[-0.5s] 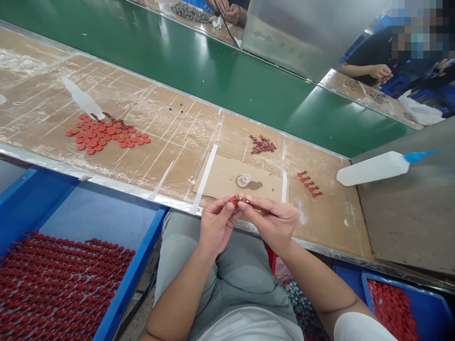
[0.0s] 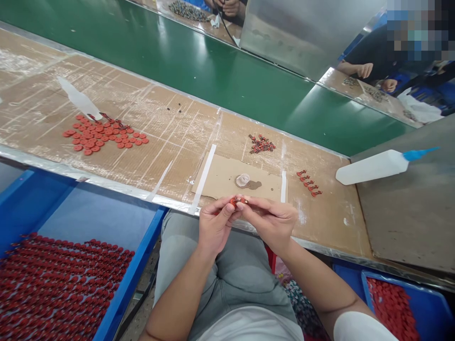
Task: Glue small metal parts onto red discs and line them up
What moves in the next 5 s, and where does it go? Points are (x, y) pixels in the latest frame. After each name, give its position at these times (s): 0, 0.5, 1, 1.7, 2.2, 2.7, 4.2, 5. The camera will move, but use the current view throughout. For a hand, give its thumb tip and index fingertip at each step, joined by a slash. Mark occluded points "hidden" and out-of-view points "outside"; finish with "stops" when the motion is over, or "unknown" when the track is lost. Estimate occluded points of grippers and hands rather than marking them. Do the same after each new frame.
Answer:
red disc: (233, 202) (243, 205) (247, 204) (249, 203) (249, 203) (249, 201) (298, 205) (324, 201)
small red metal part: (242, 200) (253, 205) (257, 203) (259, 202) (259, 201) (259, 200) (307, 204) (332, 200)
left hand: (231, 205)/(230, 199) (240, 210)/(238, 202) (243, 211)/(240, 206) (245, 210)/(242, 205) (245, 208)/(241, 204) (244, 208)/(240, 201) (227, 197)/(237, 196) (225, 197)/(241, 198)
right hand: (241, 209)/(245, 198) (247, 213)/(253, 205) (248, 211)/(256, 204) (249, 206)/(256, 199) (247, 203)/(252, 198) (248, 203)/(253, 198) (297, 208)/(303, 203) (324, 203)/(336, 196)

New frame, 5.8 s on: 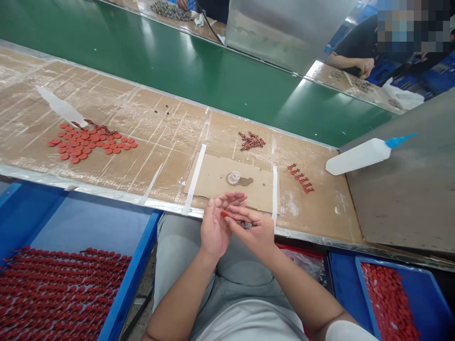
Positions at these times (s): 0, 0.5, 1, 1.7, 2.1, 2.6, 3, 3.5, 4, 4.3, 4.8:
red disc: (224, 215) (240, 209) (240, 208) (217, 192) (219, 191) (215, 191) (216, 191) (222, 191) stops
small red metal part: hidden hidden hidden hidden (239, 131) (250, 157) (258, 172) (266, 166) (269, 169) (269, 167) (268, 164)
left hand: (211, 198)/(234, 194) (238, 208)/(247, 204) (240, 213)/(245, 202) (219, 197)/(215, 187) (218, 196)/(216, 187) (215, 195)/(213, 186) (216, 195)/(215, 186) (221, 195)/(220, 187) stops
right hand: (229, 221)/(229, 207) (243, 213)/(246, 204) (244, 211)/(243, 197) (241, 136)/(244, 133) (239, 132)/(238, 134) (253, 158)/(248, 157) (262, 171)/(258, 172) (279, 166)/(275, 170) (271, 170)/(266, 172) (267, 168)/(262, 167) (263, 166)/(259, 159)

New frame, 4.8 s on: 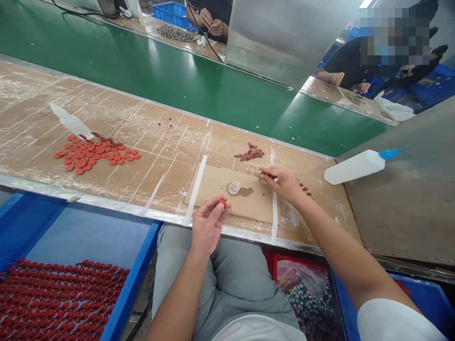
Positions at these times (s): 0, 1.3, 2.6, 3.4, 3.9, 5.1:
red disc: (223, 202) (221, 200) (228, 206) (227, 209) (226, 209) (232, 215)
small red metal part: (267, 174) (240, 184) (258, 184) (236, 205) (235, 206) (240, 213)
left hand: (222, 206)/(221, 197) (220, 206)/(219, 196) (227, 212)/(224, 203) (226, 215)/(224, 205) (225, 214)/(223, 206) (232, 223)/(229, 212)
right hand: (263, 176)/(259, 169) (238, 187)/(237, 183) (260, 187)/(258, 183) (236, 214)/(241, 203) (234, 216)/(238, 207) (238, 221)/(243, 215)

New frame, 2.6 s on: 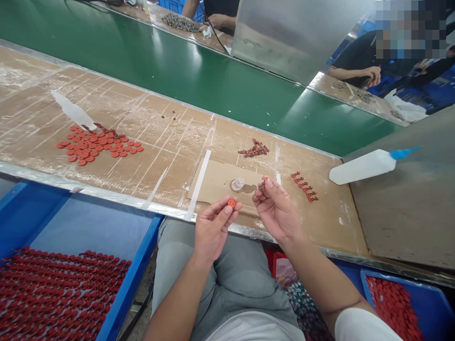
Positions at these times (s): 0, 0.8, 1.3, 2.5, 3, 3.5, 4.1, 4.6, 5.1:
red disc: (232, 203) (225, 207) (224, 208) (237, 217) (237, 216) (248, 219) (361, 246) hidden hidden
small red metal part: (264, 181) (229, 205) (229, 206) (246, 214) (247, 214) (259, 219) (369, 246) hidden hidden
left hand: (230, 208)/(228, 199) (230, 211)/(228, 201) (228, 210)/(226, 202) (235, 220)/(233, 209) (236, 220)/(232, 213) (239, 222)/(237, 217) (266, 231)/(269, 226) (305, 246)/(315, 242) (299, 244)/(308, 243)
right hand: (266, 184)/(263, 180) (240, 210)/(246, 200) (238, 213)/(243, 203) (242, 218)/(248, 212) (241, 217)/(249, 214) (242, 216)/(253, 215) (273, 225)/(285, 226) (316, 238)/(336, 219) (310, 241)/(332, 234)

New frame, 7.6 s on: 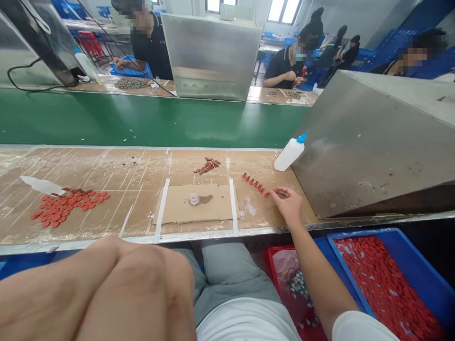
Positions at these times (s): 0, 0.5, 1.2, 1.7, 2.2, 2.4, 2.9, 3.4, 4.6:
white glue bottle with blue nozzle: (290, 154) (291, 152) (276, 147) (245, 182) (233, 183) (237, 187) (235, 186) (232, 185) (224, 189)
right hand: (273, 192)/(277, 190) (277, 158)/(298, 153) (267, 159)/(274, 147) (244, 205)/(236, 173) (256, 198)/(250, 180) (257, 203)/(246, 188) (249, 190)/(242, 178) (240, 187)/(239, 176) (227, 191)/(235, 178)

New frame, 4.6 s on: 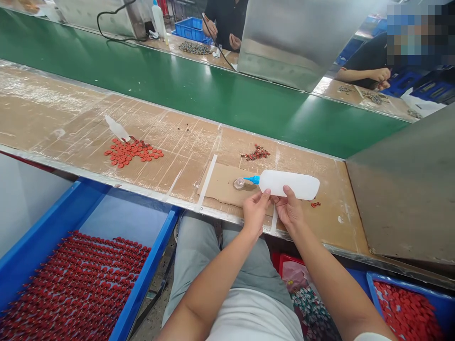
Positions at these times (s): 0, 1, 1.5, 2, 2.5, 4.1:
white glue bottle with blue nozzle: (287, 185) (369, 174) (356, 167) (362, 168) (368, 169) (368, 169)
left hand: (270, 191)/(272, 189) (321, 204)/(311, 188) (249, 224)/(242, 217) (241, 216)/(233, 210) (331, 255)/(330, 246) (339, 239)/(332, 242)
right hand: (284, 187)/(293, 175) (394, 182)/(364, 170) (379, 174)/(345, 169) unknown

